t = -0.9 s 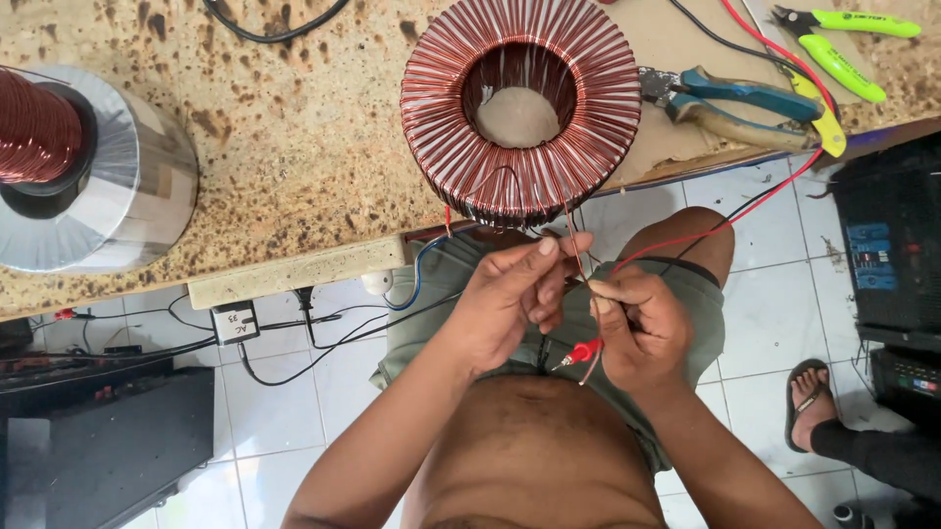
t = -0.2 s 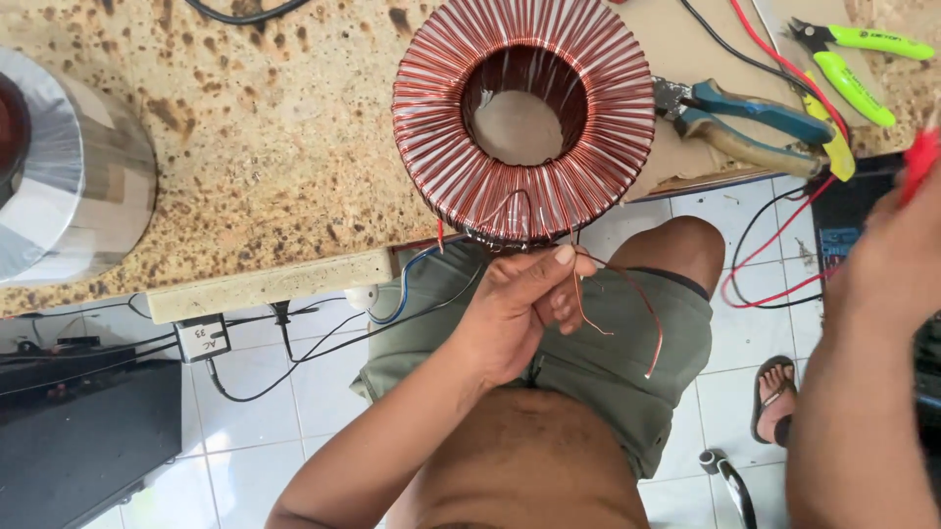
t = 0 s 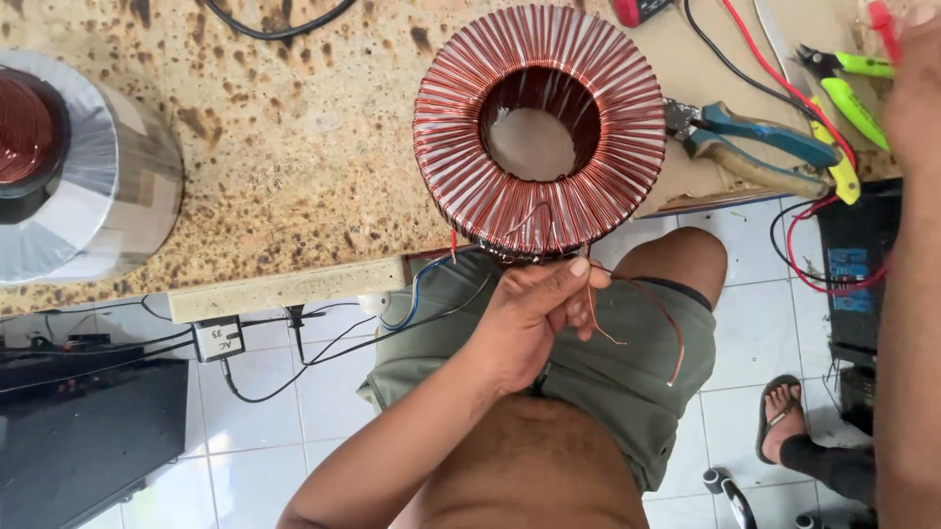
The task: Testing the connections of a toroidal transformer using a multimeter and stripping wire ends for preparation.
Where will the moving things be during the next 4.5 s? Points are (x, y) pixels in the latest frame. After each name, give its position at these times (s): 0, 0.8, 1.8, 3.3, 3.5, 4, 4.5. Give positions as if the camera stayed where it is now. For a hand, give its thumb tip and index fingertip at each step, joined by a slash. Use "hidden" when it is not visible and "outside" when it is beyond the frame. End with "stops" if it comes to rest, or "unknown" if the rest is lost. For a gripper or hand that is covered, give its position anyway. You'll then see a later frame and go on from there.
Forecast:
red and black multimeter test leads: (801, 220) (788, 98) stops
copper transformer wire ends: (647, 291) (590, 252) (599, 282) (609, 296) (594, 300) (613, 300) (610, 261)
left hand: (580, 270)/(605, 283) (582, 274)/(598, 294) (577, 317)/(575, 309) (563, 278)/(553, 305) (560, 281)/(547, 304) (558, 273)/(553, 296) (563, 265)/(549, 299)
right hand: (911, 74)/(925, 19) (677, 225)/(669, 240) (686, 290)/(668, 295) (688, 307)/(666, 312) (661, 338)/(630, 335) (660, 324)/(639, 319) (660, 245)/(632, 236)

